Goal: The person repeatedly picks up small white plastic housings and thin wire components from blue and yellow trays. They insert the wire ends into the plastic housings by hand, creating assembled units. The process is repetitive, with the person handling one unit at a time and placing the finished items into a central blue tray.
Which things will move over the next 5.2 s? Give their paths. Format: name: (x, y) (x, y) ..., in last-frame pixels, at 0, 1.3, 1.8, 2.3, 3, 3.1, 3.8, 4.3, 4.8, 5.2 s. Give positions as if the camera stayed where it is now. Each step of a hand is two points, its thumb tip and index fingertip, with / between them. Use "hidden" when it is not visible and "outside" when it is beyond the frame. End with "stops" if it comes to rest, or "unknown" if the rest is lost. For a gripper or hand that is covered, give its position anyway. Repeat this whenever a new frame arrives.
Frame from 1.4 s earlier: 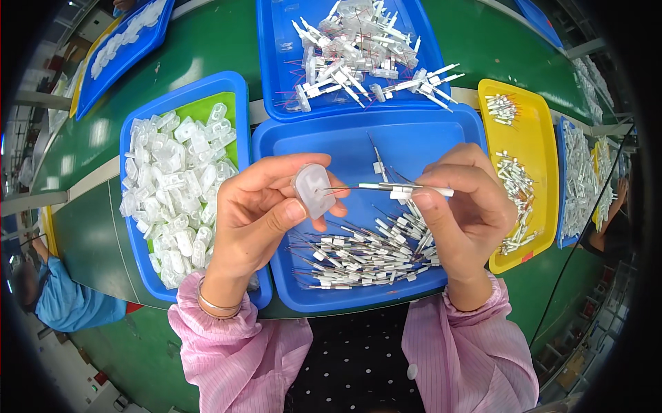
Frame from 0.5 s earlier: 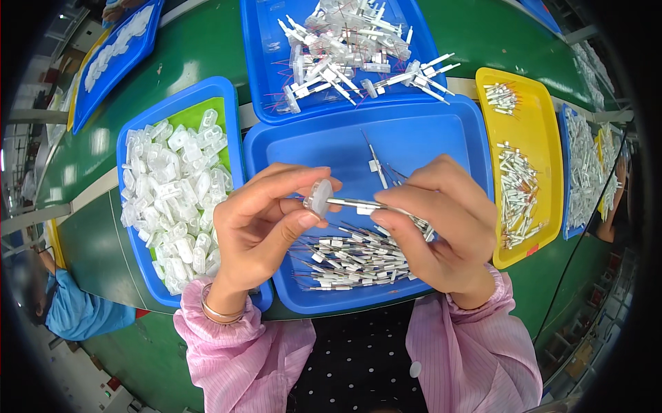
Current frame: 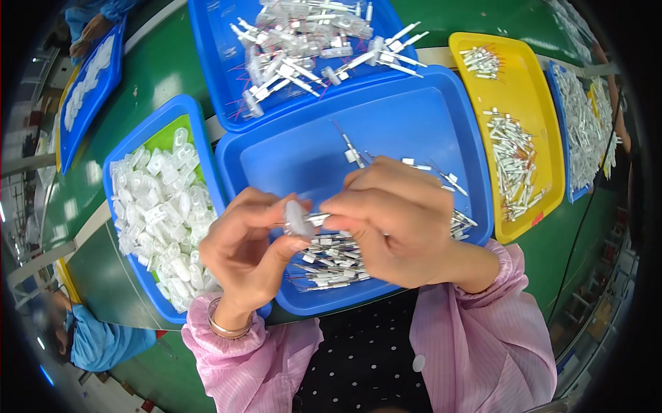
translucent plastic housing: (297, 220) (274, 198) (274, 203) (286, 202) (283, 169) (265, 148) (209, 85) stops
white sleeved wire component: (320, 219) (302, 197) (312, 199) (321, 200) (320, 153) (289, 109) (196, 69) stops
white sleeved wire component: hidden (392, 220) (368, 229) (341, 206) (334, 173) (307, 120) (203, 68) stops
white sleeved wire component: (352, 154) (352, 154) (352, 154) (352, 154) (352, 154) (352, 154) (346, 149) (294, 215) (345, 202) (343, 215)
left hand: (304, 239)/(292, 206) (270, 222)/(281, 169) (275, 228)/(281, 173) (290, 225)/(295, 183) (237, 181)/(226, 157) (193, 181)/(184, 168) (177, 192)/(172, 182) (302, 215)/(315, 188) (249, 224)/(265, 171) (249, 230)/(261, 178)
right hand: (333, 217)/(332, 208) (396, 223)/(392, 195) (366, 231)/(371, 206) (335, 216)/(325, 203) (339, 174)/(336, 158) (319, 127)/(324, 124) (359, 156)/(371, 153) (309, 229)/(306, 218) (365, 205)/(365, 185) (369, 221)/(370, 210)

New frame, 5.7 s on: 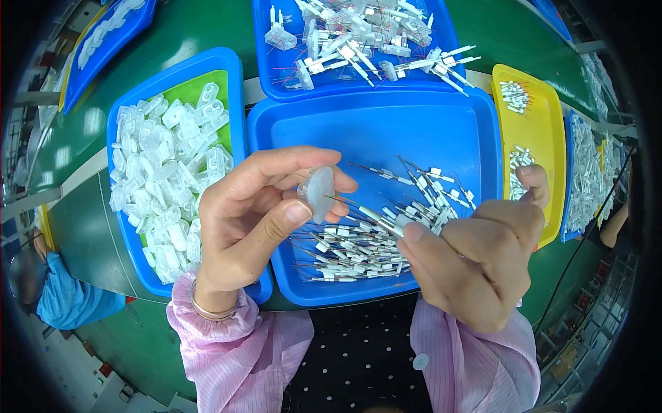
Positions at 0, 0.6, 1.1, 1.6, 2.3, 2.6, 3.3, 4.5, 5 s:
translucent plastic housing: (319, 194) (314, 197) (309, 195) (311, 201) (308, 199) (307, 198) (310, 199) (319, 228) (321, 213)
white sleeved wire component: (393, 225) (389, 236) (384, 235) (385, 219) (369, 232) (362, 237) (360, 234) (343, 250) (343, 222)
left hand: (312, 205)/(321, 148) (306, 209)/(324, 154) (304, 214)/(321, 156) (308, 220)/(320, 166) (306, 223)/(315, 166) (298, 222)/(312, 163) (299, 222)/(314, 162) (320, 252)/(332, 202) (317, 232)/(333, 180)
right hand: (408, 244)/(411, 240) (410, 250)/(401, 251) (403, 247)/(399, 253) (403, 238)/(406, 213) (388, 251)/(390, 246) (385, 252)/(383, 253) (387, 253)/(379, 242) (370, 262)/(388, 275) (377, 236)/(374, 221)

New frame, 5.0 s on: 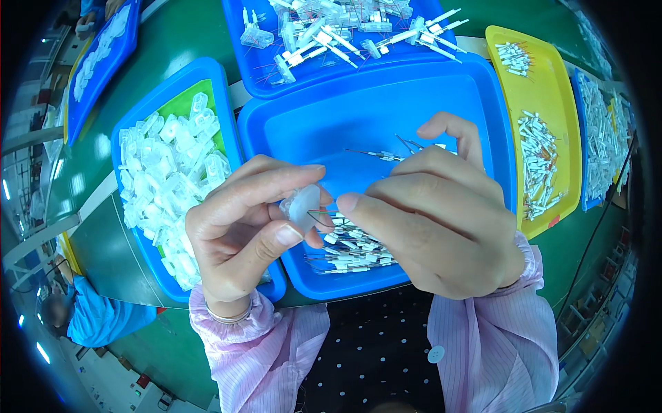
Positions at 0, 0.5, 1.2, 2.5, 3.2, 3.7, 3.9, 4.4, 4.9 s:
translucent plastic housing: (303, 208) (308, 206) (306, 216) (327, 210) (268, 186) (284, 175) (298, 175) (304, 185) (314, 190)
white sleeved wire component: (329, 214) (335, 222) (343, 216) (356, 209) (319, 187) (327, 176) (327, 180) (340, 181) (360, 194)
white sleeved wire component: hidden hidden hidden hidden hidden hidden (521, 109) (414, 203) (395, 235)
left hand: (301, 228)/(313, 172) (310, 227)/(321, 168) (318, 239)/(326, 183) (334, 241)/(329, 185) (288, 199)/(274, 155) (286, 189)/(287, 145) (280, 191)/(302, 138) (294, 209)/(313, 149) (309, 217)/(320, 162)
right hand: (371, 225)/(361, 210) (365, 232)/(366, 219) (382, 228)/(381, 212) (380, 207)/(374, 202) (500, 97)/(500, 93) (521, 84)/(523, 84) (525, 112)/(524, 100) (426, 212)/(431, 194) (421, 256)/(405, 246)

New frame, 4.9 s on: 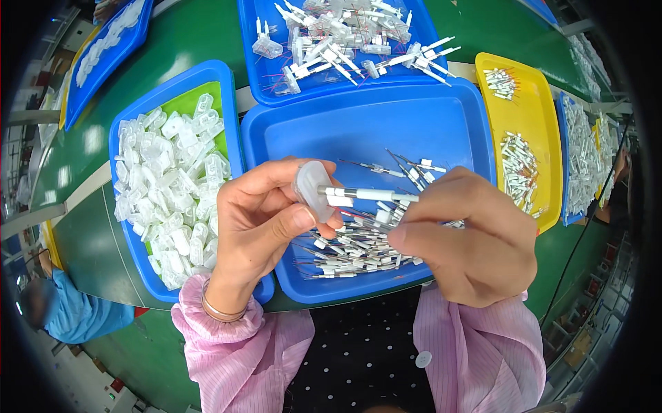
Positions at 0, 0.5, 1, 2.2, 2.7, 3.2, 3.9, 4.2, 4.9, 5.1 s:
translucent plastic housing: (314, 190) (317, 188) (312, 186) (321, 188) (333, 191) (322, 28) (277, 27) stops
white sleeved wire component: (389, 227) (372, 231) (377, 237) (379, 199) (380, 202) hidden hidden hidden hidden hidden
translucent plastic housing: hidden hidden hidden hidden hidden hidden (279, 172) (310, 187) (289, 179) (286, 178)
white sleeved wire component: hidden hidden hidden hidden hidden hidden (338, 217) (338, 172) (357, 203) (350, 211)
left hand: (311, 212)/(322, 164) (312, 210)/(326, 166) (307, 205)/(319, 159) (319, 210)/(324, 167) (333, 216)/(326, 177) (183, 153)/(189, 121) (305, 182)/(301, 142) (296, 188)/(316, 148) (271, 182)/(293, 135) (269, 184)/(292, 136)
right hand: (411, 248)/(398, 235) (395, 257)/(386, 243) (390, 263)/(388, 250) (369, 202)/(365, 188) (357, 203)/(359, 189) (335, 4)/(347, 8) (355, 218)/(347, 209) (356, 181)/(344, 167) (374, 213)/(368, 204) (359, 220)/(353, 216)

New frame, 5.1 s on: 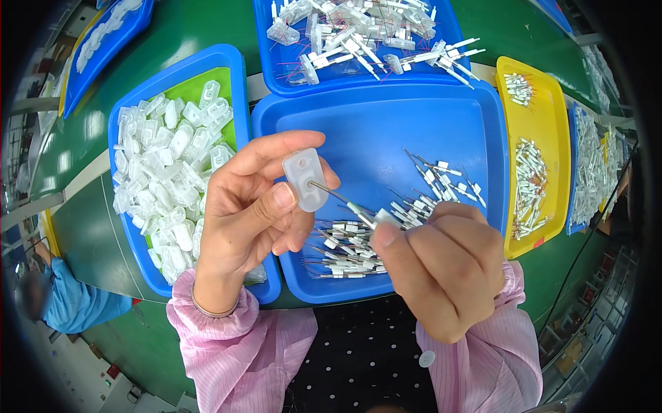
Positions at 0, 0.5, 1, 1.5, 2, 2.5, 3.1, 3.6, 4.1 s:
translucent plastic housing: (306, 179) (308, 181) (310, 197) (309, 198) (318, 195) (330, 212) (305, 199) (315, 184) (317, 182)
white sleeved wire component: (376, 220) (384, 213) (378, 216) (379, 215) (364, 198) (353, 214) (344, 203) (353, 188) (351, 180)
left hand: (288, 186)/(312, 132) (272, 181)/(307, 131) (299, 211)/(320, 148) (306, 217)/(319, 169) (320, 214)/(323, 161) (326, 236)/(330, 187) (312, 217)/(297, 174) (314, 199)/(315, 159) (311, 203)/(318, 136)
right hand: (383, 228)/(383, 228) (393, 223)/(398, 216) (400, 228)/(404, 211) (405, 222)/(403, 207) (380, 206)/(381, 196) (372, 212)/(374, 215) (441, 179)/(441, 155) (530, 105)/(528, 99) (418, 221)/(427, 197)

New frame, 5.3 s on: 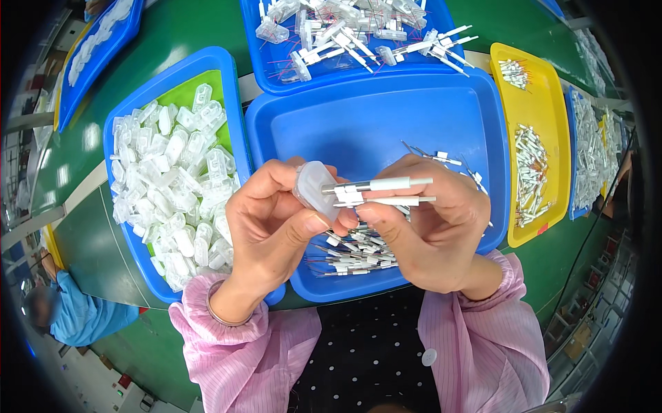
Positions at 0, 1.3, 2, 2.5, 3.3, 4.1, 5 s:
translucent plastic housing: hidden (191, 119) (287, 166) (314, 189) (298, 188) (303, 189) (332, 208)
white sleeved wire component: hidden hidden (397, 186) (386, 180) (393, 193) (379, 218) (351, 210)
left hand: (322, 216)/(319, 172) (193, 136)/(191, 96) (267, 174)/(287, 112) (291, 200)/(322, 141) (277, 202)/(307, 132) (292, 206)/(315, 146) (331, 227)/(324, 191)
right hand: (365, 206)/(367, 191) (394, 181)/(386, 177) (411, 185)/(420, 182) (399, 198)/(413, 175) (403, 204)/(407, 181) (400, 225)/(405, 207) (366, 206)/(366, 201)

